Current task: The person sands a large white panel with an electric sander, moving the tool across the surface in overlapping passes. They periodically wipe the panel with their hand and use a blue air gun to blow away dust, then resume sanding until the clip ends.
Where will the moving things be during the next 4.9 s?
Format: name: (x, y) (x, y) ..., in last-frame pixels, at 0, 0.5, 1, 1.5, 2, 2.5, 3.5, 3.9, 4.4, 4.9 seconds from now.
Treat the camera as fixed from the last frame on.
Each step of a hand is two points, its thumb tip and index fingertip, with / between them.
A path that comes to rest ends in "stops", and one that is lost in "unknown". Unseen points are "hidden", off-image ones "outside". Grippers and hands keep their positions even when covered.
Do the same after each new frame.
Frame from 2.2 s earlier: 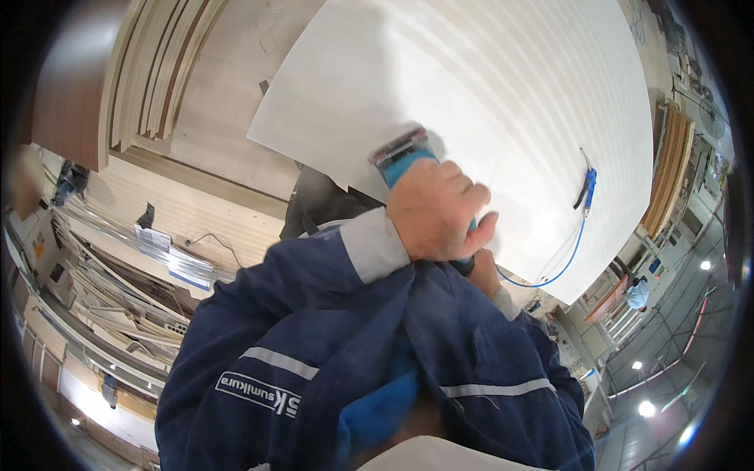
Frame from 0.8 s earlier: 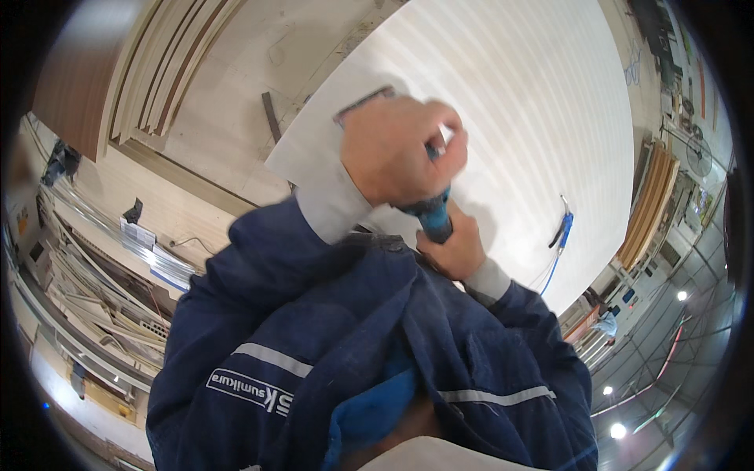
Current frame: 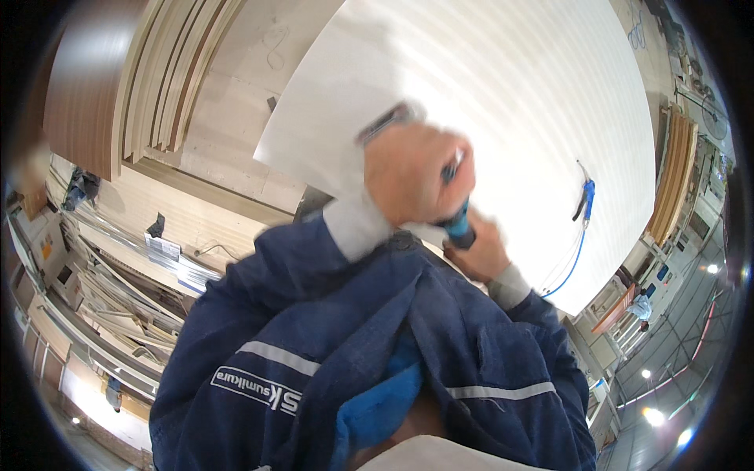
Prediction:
teal electric sander: (430, 183) (431, 37) (393, 153) (436, 152) (479, 56) (515, 203) (434, 11) outside (369, 66) (506, 247)
left hand: (464, 148)/(457, 147) outside (389, 75)/(387, 74) (450, 68)/(437, 61) (424, 52)/(406, 13) (411, 177)/(415, 129) (298, 78)/(289, 91) (292, 79)/(295, 86) (263, 88)/(251, 67) (439, 170)/(444, 128)
right hand: (442, 239)/(444, 194) (444, 84)/(444, 66) (413, 211)/(409, 145) (444, 195)/(458, 155) (493, 88)/(504, 72) (499, 247)/(508, 241) (423, 55)/(482, 21) (434, 7)/outside (385, 124)/(424, 65) (490, 283)/(507, 267)

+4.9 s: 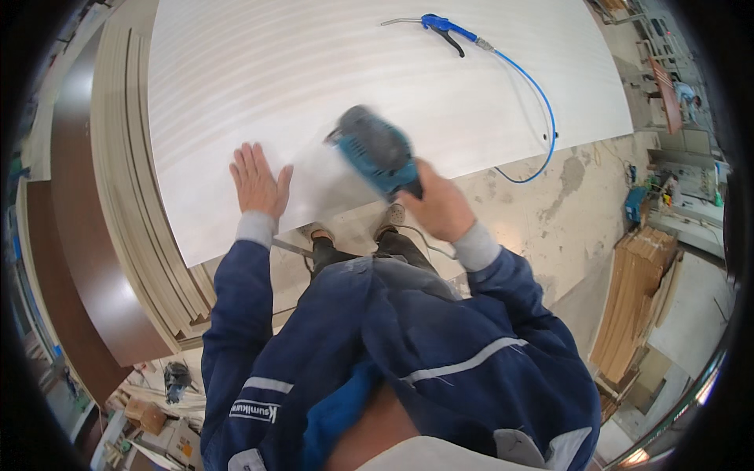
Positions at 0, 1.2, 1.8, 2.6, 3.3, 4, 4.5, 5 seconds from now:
teal electric sander: (375, 151) (476, 132) (416, 103) (256, 91) (225, 107) (229, 93) (237, 98) (263, 77)
left hand: (286, 168)/(253, 145) (338, 136)/(303, 112) (352, 152)/(326, 120) (246, 41)/(241, 58) (223, 57)/(215, 68) (226, 43)/(218, 57) (234, 47)/(225, 63) (264, 21)/(254, 38)
right hand: (404, 194)/(411, 162) (498, 167)/(497, 150) (450, 137)/(453, 122) (265, 103)/(277, 85) (241, 148)/(246, 122) (243, 124)/(247, 97) (253, 138)/(260, 103) (275, 111)/(281, 79)

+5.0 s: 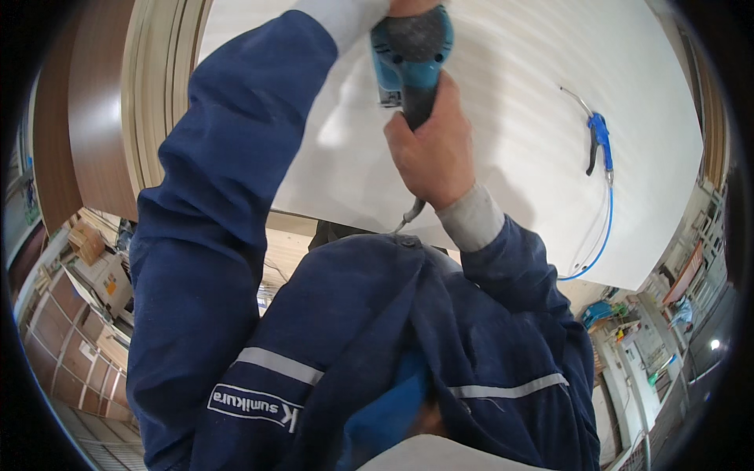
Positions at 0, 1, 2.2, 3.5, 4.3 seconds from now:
teal electric sander: (411, 49) (345, 64) (382, 77) (447, 77) (299, 86)
left hand: outside outside outside/(389, 4) (499, 12)/(465, 10) (282, 5)/(275, 24)
right hand: (400, 115)/(432, 71) (350, 139)/(375, 85) (378, 153)/(409, 101) (426, 146)/(460, 105) (313, 162)/(331, 107)

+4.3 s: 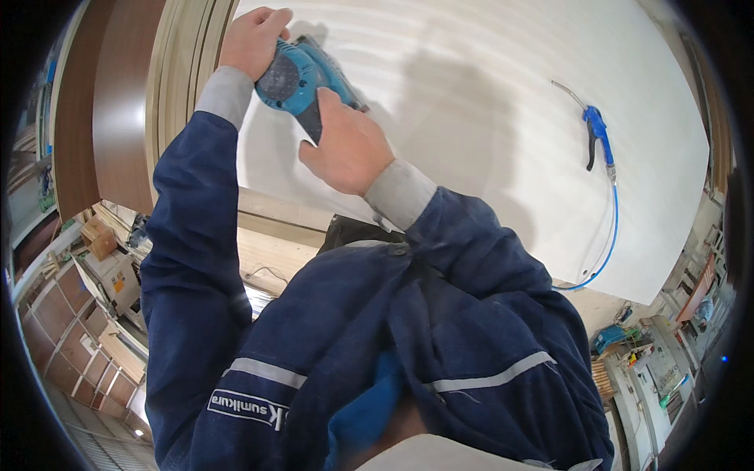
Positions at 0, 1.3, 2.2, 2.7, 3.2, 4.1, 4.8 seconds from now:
teal electric sander: (300, 80) (298, 92) (325, 71) (316, 75) (407, 116) (555, 175) (662, 403)
blue air gun with hose: (596, 130) (604, 113) (532, 199) (524, 230) (533, 247) (593, 280) (565, 372)
left hand: (288, 13)/(283, 29) (270, 26)/(265, 44) (302, 11)/(294, 19) (315, 3)/(301, 12) (428, 89)/(395, 49) (601, 154)/(573, 101) unknown
right hand: (308, 143)/(327, 98) (564, 109)/(608, 110) (533, 213)/(548, 199) (527, 248)/(540, 237) (536, 266)/(548, 263) (595, 316)/(604, 311) (557, 405)/(562, 397)

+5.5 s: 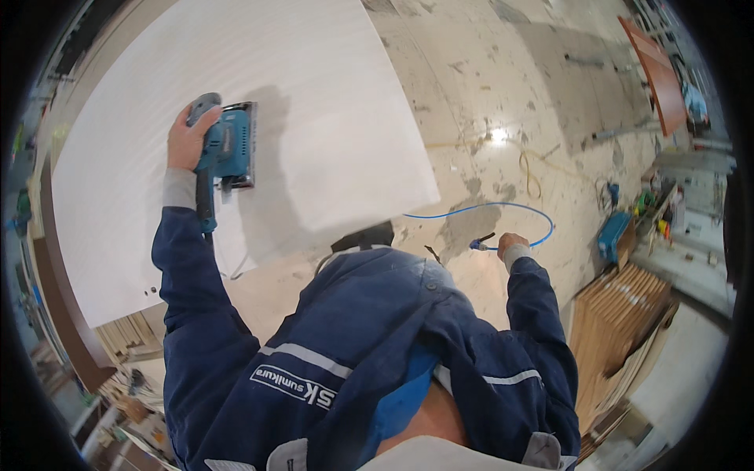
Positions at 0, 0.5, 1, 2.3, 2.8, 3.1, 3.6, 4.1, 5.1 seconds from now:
teal electric sander: (224, 147) (229, 222) (176, 298) (205, 170) (260, 279) (226, 173) (200, 49) (224, 47) (220, 17)
blue air gun with hose: (483, 244) (427, 143) hidden (370, 153) stops
left hand: (216, 107)/(204, 103) (224, 200)/(201, 186) (136, 260)/(129, 258) (137, 146)/(141, 154) (206, 263)/(215, 262) (183, 151)/(190, 155) (176, 32)/(180, 41) (185, 35)/(183, 42) (204, 5)/(206, 11)
right hand: (502, 246)/(503, 247) (446, 160)/(448, 160) (228, 366)/(194, 296) (200, 141)/(182, 135) (331, 296)/(294, 265) (289, 194)/(263, 158) (222, 44)/(217, 30) (235, 28)/(223, 21) (241, 23)/(242, 13)

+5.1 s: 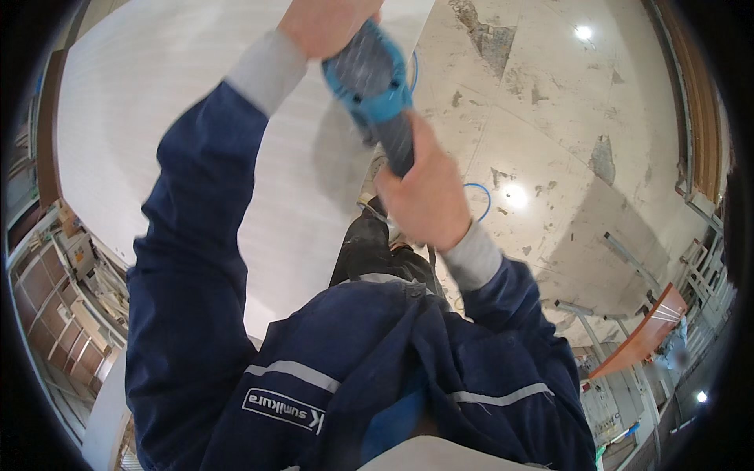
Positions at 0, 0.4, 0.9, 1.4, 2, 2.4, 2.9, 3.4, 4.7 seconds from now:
teal electric sander: (371, 80) (426, 20) (379, 208) (325, 204) (356, 29) (306, 164) (308, 336) (330, 262) (311, 280)
left hand: outside/(365, 8) outside (349, 137)/(345, 135) (281, 142)/(292, 151) outside (256, 98)/(254, 100) (264, 327)/(273, 326) (252, 199)/(255, 196) (312, 333)/(310, 318)
right hand: (386, 169)/(407, 113) (450, 26)/(452, 13) (417, 272)/(413, 225) (360, 271)/(362, 224) (368, 26)/(365, 12) (354, 223)/(338, 181) (352, 357)/(334, 334) (349, 303)/(343, 274) (327, 301)/(336, 275)

